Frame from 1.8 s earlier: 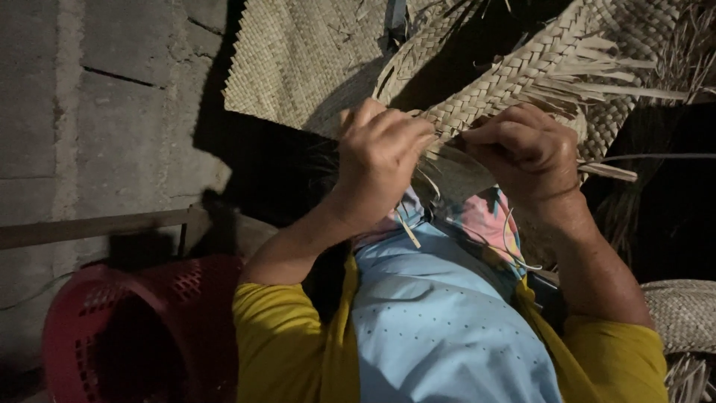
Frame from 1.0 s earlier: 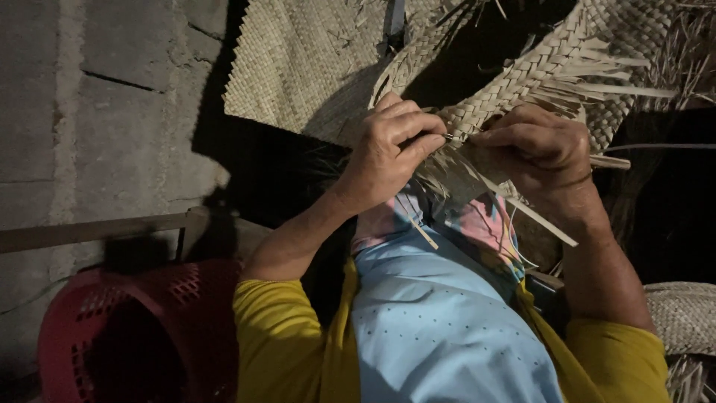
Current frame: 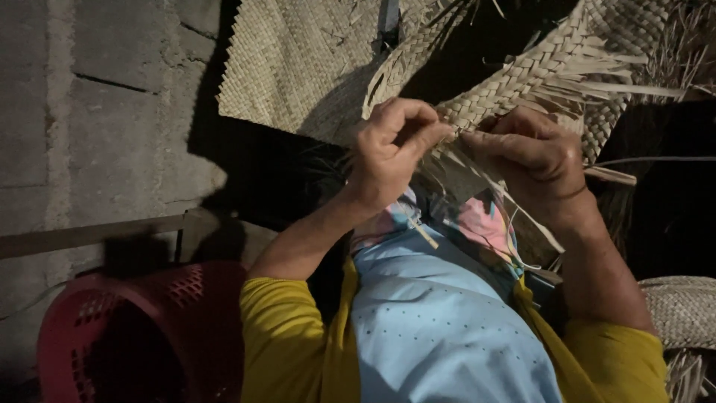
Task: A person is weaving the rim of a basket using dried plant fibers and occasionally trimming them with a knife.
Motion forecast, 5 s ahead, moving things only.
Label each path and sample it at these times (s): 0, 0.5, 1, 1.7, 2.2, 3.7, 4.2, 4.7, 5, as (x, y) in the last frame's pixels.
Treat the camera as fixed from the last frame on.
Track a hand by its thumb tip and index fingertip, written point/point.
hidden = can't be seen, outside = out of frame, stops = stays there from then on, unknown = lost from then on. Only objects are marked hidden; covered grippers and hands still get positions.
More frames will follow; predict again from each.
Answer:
knife-like tool with wooden handle: (594, 171) (586, 178) (584, 186) (595, 190) (591, 191) (606, 175) (595, 154) (593, 145) (591, 147)
left hand: (449, 129)/(436, 121) (437, 122)/(444, 118) (441, 162)/(429, 123) (430, 129)/(393, 142) (430, 131)/(392, 134) (429, 135)/(444, 115) (435, 126)/(449, 128) (434, 149)/(459, 113) (442, 126)/(436, 134)
right hand: (470, 153)/(467, 140) (475, 153)/(456, 138) (468, 167)/(451, 137) (496, 160)/(463, 135) (529, 170)/(472, 137) (474, 157)/(454, 143) (461, 160)/(463, 149) (461, 157)/(466, 147) (469, 147)/(462, 145)

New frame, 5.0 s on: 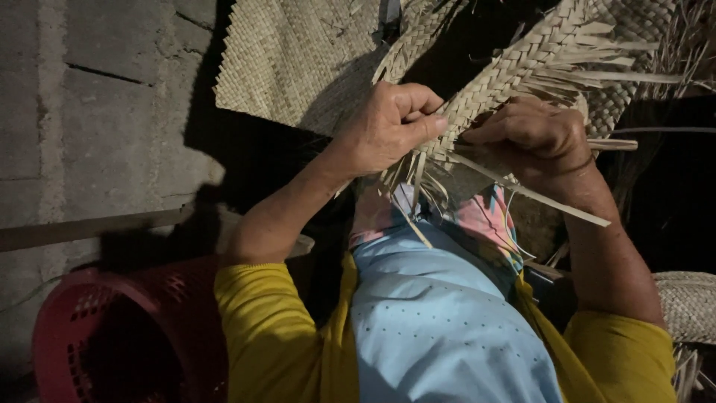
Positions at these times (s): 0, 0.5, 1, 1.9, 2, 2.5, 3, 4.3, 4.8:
woven straw basket: (526, 73) (527, 71) (522, 74) (514, 77) (513, 80) (500, 82) (498, 86) stops
knife-like tool with wooden handle: (599, 144) (595, 144) (593, 145) (663, 251) (673, 266) (574, 214) (576, 211) (575, 242) (564, 247)
left hand: (446, 122)/(440, 130) (439, 109)/(419, 136) (445, 116)/(430, 136) (413, 97)/(413, 116) (415, 105)/(416, 119) (430, 129)/(433, 120) (428, 128)/(424, 143) (426, 122)/(429, 141) (424, 131)/(426, 145)

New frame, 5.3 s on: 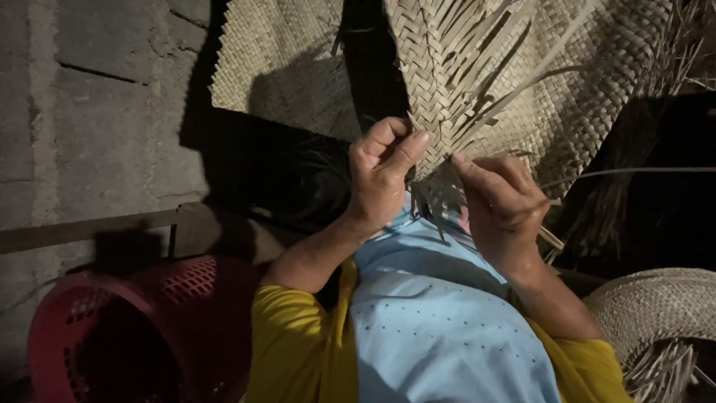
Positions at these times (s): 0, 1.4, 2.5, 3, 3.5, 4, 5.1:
woven straw basket: (492, 90) (468, 88) (468, 90) (468, 90) (470, 87) (467, 90) (468, 94)
knife-like tool with wooden handle: (547, 235) (541, 207) (536, 202) (539, 200) (547, 198) (545, 203) (536, 227)
left hand: (430, 138)/(422, 147) (423, 162)/(414, 157) (414, 155)/(401, 152) (416, 152)/(405, 154) (428, 154)/(423, 147) (421, 152)/(416, 141) (417, 136)/(395, 172)
right hand: (467, 166)/(455, 157) (444, 166)/(440, 164) (435, 176)/(442, 165) (440, 178)/(442, 166) (445, 170)/(445, 163) (445, 169)/(443, 160) (462, 182)/(435, 160)

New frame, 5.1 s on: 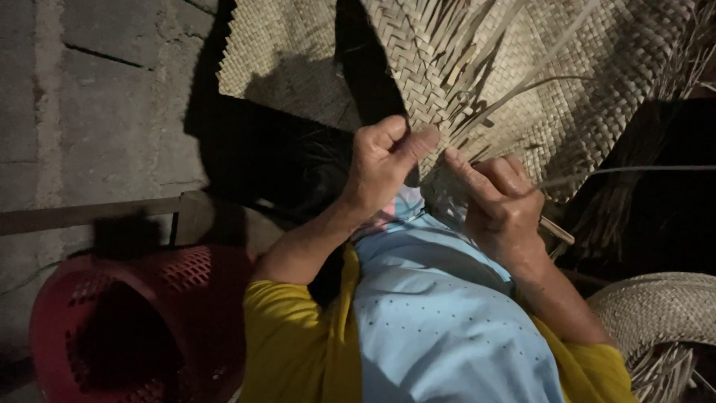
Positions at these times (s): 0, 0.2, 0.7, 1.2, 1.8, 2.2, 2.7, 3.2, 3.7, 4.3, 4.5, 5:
woven straw basket: (487, 87) (486, 88) (492, 89) (482, 82) (482, 87) (477, 92) (488, 87) (490, 84) (500, 84) (502, 83) (503, 84) (509, 84)
knife-like tool with wooden handle: (549, 226) (540, 242) (502, 204) (471, 173) (512, 187) (548, 200) (610, 223) (599, 211) (620, 206) (606, 188) (610, 190) (590, 175)
left hand: (431, 129)/(407, 165) (441, 135)/(405, 166) (445, 135)/(414, 164) (409, 106)/(398, 127) (425, 146)/(422, 130) (425, 165)/(406, 106) (411, 159)/(411, 110) (412, 150)/(422, 97) (421, 147)/(440, 100) (425, 146)/(453, 100) (424, 146)/(453, 102) (432, 145)/(459, 101)
right hand: (475, 178)/(449, 154) (467, 179)/(452, 153) (472, 184)/(468, 168) (493, 187)/(491, 154) (447, 177)/(447, 173) (448, 176)/(448, 172) (493, 187)/(479, 173) (486, 168)/(458, 155) (494, 161)/(461, 160) (474, 166)/(452, 157) (474, 163)/(452, 158) (463, 167)/(458, 161)

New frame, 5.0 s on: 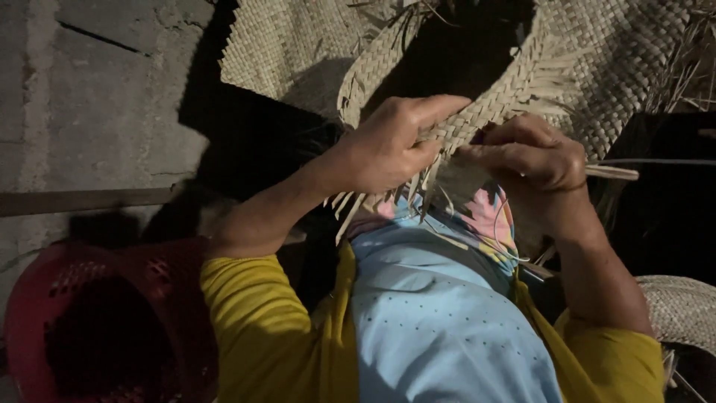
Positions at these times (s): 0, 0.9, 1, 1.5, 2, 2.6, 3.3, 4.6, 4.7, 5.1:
woven straw basket: (520, 81) (546, 69) (549, 68) (557, 68) (542, 69) (530, 70) (529, 68) (528, 69) (532, 66) (536, 69)
knife-like tool with wooden handle: (596, 171) (629, 180) (620, 179) (617, 170) (594, 175) (569, 175) (586, 167) (590, 163) (593, 162) (599, 163)
left hand: (442, 139)/(469, 96) (450, 142)/(487, 92) (450, 138)/(484, 86) (451, 143)/(481, 84) (449, 157)/(449, 153) (447, 126)/(452, 109) (426, 133)/(419, 130) (436, 133)/(429, 126) (438, 130)/(434, 124) (450, 133)/(440, 128)
right hand: (471, 161)/(467, 155) (490, 145)/(490, 150) (486, 146)/(490, 145) (488, 142)/(495, 127) (476, 133)/(492, 115) (453, 142)/(451, 127) (469, 139)/(461, 131) (466, 138)/(459, 136) (467, 136)/(462, 135) (470, 145)/(471, 142)

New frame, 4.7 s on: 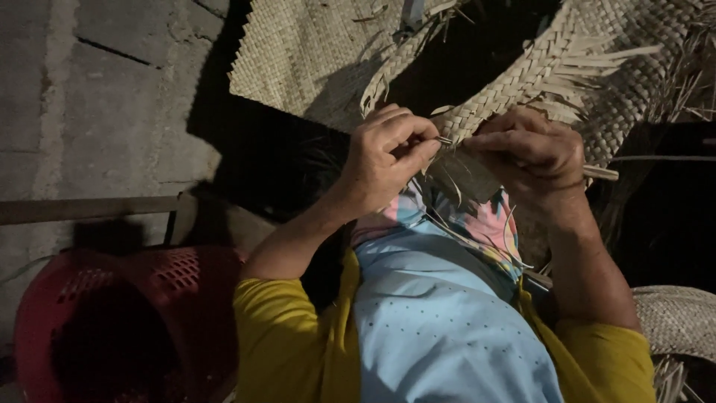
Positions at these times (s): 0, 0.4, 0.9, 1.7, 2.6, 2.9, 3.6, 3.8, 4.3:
woven straw basket: (531, 78) (535, 81) (528, 84) (522, 90) (516, 93) (517, 92) (524, 86) stops
knife-like tool with wooden handle: (593, 171) (599, 172) (584, 181) (590, 199) (603, 203) (607, 213) (593, 184) (596, 185) (611, 193)
left hand: (440, 139)/(436, 134) (452, 143)/(443, 138) (435, 127)/(433, 122) (442, 172)/(439, 120) (434, 139)/(440, 116) (433, 139)/(438, 113) (440, 143)/(456, 102) (444, 145)/(459, 103) (444, 138)/(461, 101)
right hand: (469, 146)/(464, 145) (472, 155)/(473, 152) (470, 153)/(452, 147) (488, 166)/(465, 147) (516, 158)/(487, 141) (520, 169)/(509, 149) (483, 162)/(467, 150) (484, 173)/(470, 152) (503, 157)/(469, 150)

